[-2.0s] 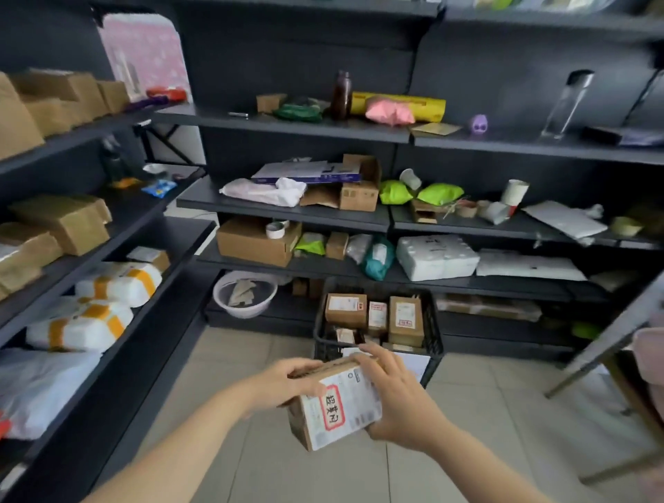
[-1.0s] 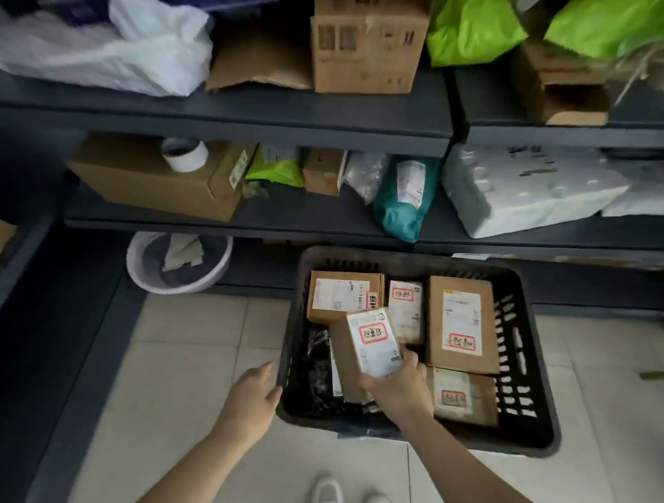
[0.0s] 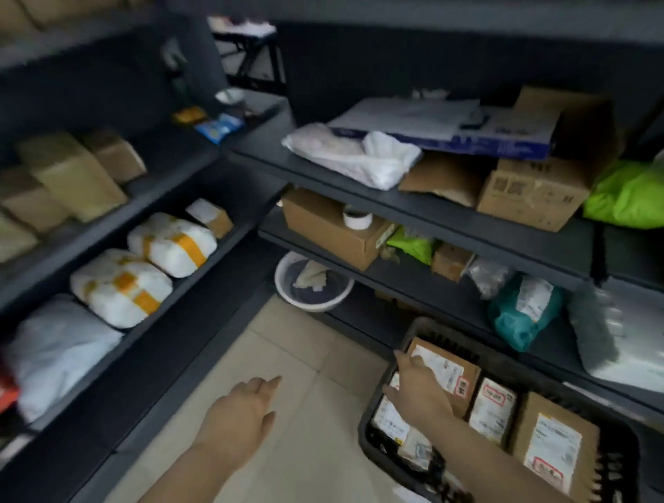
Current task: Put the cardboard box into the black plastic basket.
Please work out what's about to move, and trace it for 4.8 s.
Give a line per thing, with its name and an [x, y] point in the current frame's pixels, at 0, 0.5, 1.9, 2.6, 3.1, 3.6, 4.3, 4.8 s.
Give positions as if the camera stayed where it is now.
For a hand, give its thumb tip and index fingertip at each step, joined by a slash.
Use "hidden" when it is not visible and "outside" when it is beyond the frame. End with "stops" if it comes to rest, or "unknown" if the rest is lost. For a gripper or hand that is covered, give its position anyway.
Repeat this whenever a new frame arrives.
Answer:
left hand: [274, 410]/[280, 369] outside outside outside outside outside outside outside
right hand: [387, 380]/[396, 345] outside outside outside outside outside outside outside

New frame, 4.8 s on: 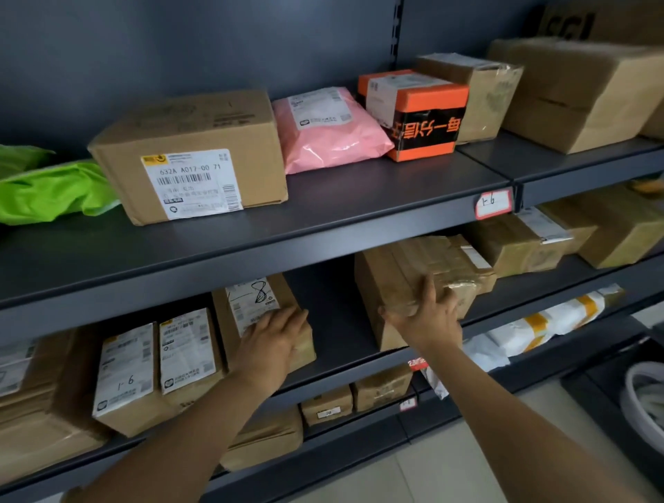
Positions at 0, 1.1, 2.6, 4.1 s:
large flat cardboard box with red sticker: [410, 285] [347, 312] outside outside
left hand: [293, 342]/[305, 300] [297, 336]/[295, 306] outside outside
right hand: [380, 306]/[430, 275] [356, 328]/[405, 292] unknown

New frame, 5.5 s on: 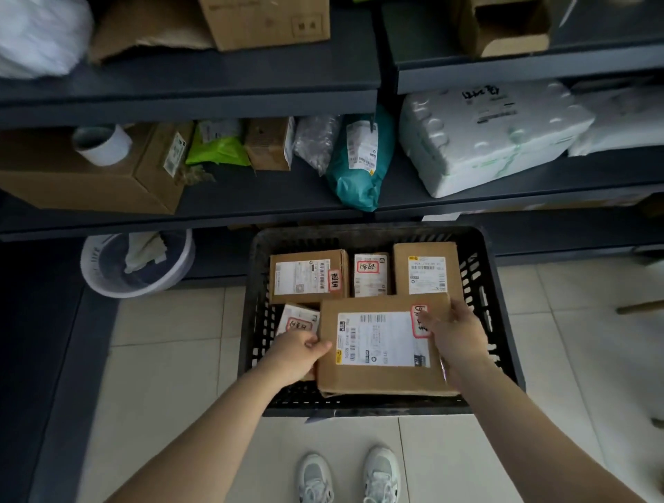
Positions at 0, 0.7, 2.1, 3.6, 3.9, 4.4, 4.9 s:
large flat cardboard box with red sticker: [386, 343] [349, 354] [352, 358] hidden hidden hidden hidden
left hand: [330, 342]/[325, 353] [303, 340]/[295, 357] [310, 352]/[300, 359] unknown
right hand: [412, 302]/[433, 295] [388, 329]/[391, 328] [392, 338]/[395, 333] unknown

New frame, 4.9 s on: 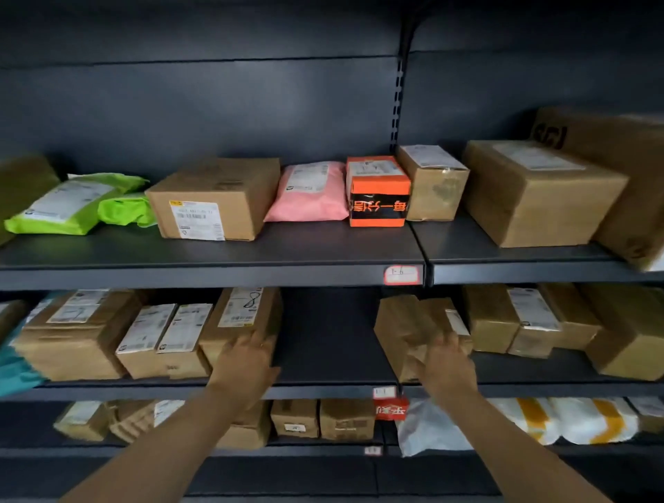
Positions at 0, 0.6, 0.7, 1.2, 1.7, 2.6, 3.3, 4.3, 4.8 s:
taped cardboard box with white label: [407, 334] [380, 332] [352, 336] [322, 341] [300, 337] stops
narrow cardboard box with blue sticker: [451, 322] [451, 322] [451, 322] [451, 322] [451, 322] [437, 328] [415, 341] [389, 350] [425, 344]
left hand: [282, 362]/[276, 328] [269, 350]/[266, 324] [267, 347]/[265, 323] [262, 340]/[265, 322] [267, 356]/[265, 339] [398, 353]/[394, 330] [433, 342]/[422, 338] [382, 361]/[375, 324] [415, 349]/[396, 307]
right hand: [410, 354]/[435, 331] [378, 384]/[398, 338] [365, 391]/[369, 336] [334, 337]/[348, 317] [306, 342]/[318, 321] [428, 357]/[436, 335] [448, 338]/[428, 346] [412, 358]/[413, 330] [437, 373]/[449, 342]

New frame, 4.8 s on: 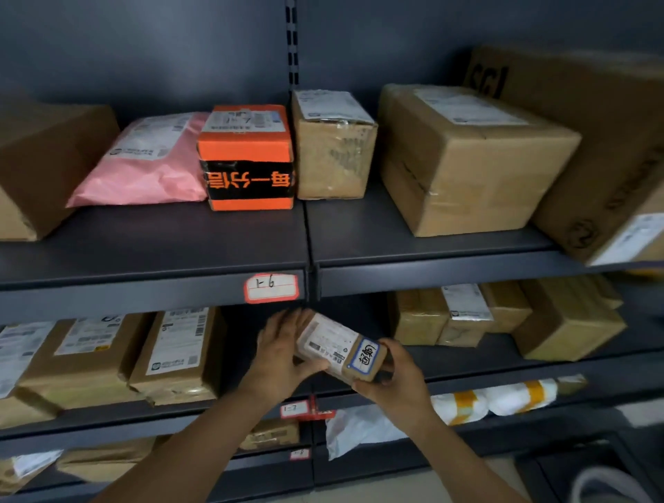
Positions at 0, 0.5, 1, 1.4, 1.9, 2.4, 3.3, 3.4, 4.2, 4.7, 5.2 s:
narrow cardboard box with blue sticker: [341, 347] [383, 365] [309, 340] [280, 349] [250, 346] [243, 356] [325, 430] [346, 467] hidden hidden hidden
medium cardboard box with red sticker: [419, 316] [419, 316] [417, 305] [361, 330] [346, 330] [325, 349] [430, 454] outside hidden hidden hidden
left hand: [323, 361]/[303, 308] [396, 340]/[365, 353] [310, 323]/[283, 327] [285, 335]/[248, 330] [259, 332]/[218, 325] [252, 341]/[212, 334] [343, 424]/[309, 392] [367, 461]/[334, 423] unknown
right hand: [349, 389]/[363, 349] [395, 423]/[412, 372] [392, 322]/[408, 292] [360, 354]/[379, 313] [347, 393]/[350, 318] [327, 380]/[375, 318] outside/[501, 443] outside unknown

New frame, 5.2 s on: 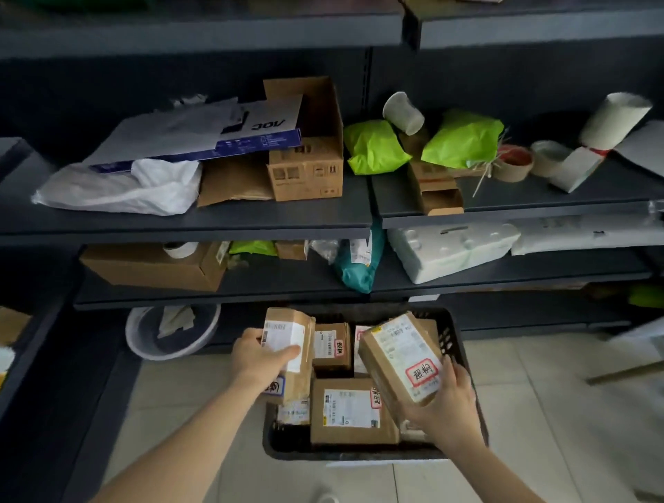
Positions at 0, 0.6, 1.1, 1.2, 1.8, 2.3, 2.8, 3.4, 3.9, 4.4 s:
narrow cardboard box with blue sticker: [287, 354] [250, 336] [295, 334] [324, 337] [391, 332] [371, 339] [363, 337] hidden hidden hidden
medium cardboard box with red sticker: [404, 365] [306, 325] [315, 309] [315, 309] [335, 317] [320, 322] [317, 321] [285, 376] hidden hidden
left hand: [298, 347]/[272, 336] [255, 341]/[240, 322] [299, 347]/[288, 318] [324, 348]/[317, 314] [343, 330]/[340, 293] [326, 341]/[328, 323] [307, 338]/[311, 318] outside unknown
right hand: [390, 397]/[448, 352] [330, 360]/[328, 310] [340, 351]/[346, 311] [351, 354]/[357, 307] [398, 357]/[415, 337] [368, 362]/[388, 354] [361, 357]/[377, 336] [164, 342]/[154, 293] unknown

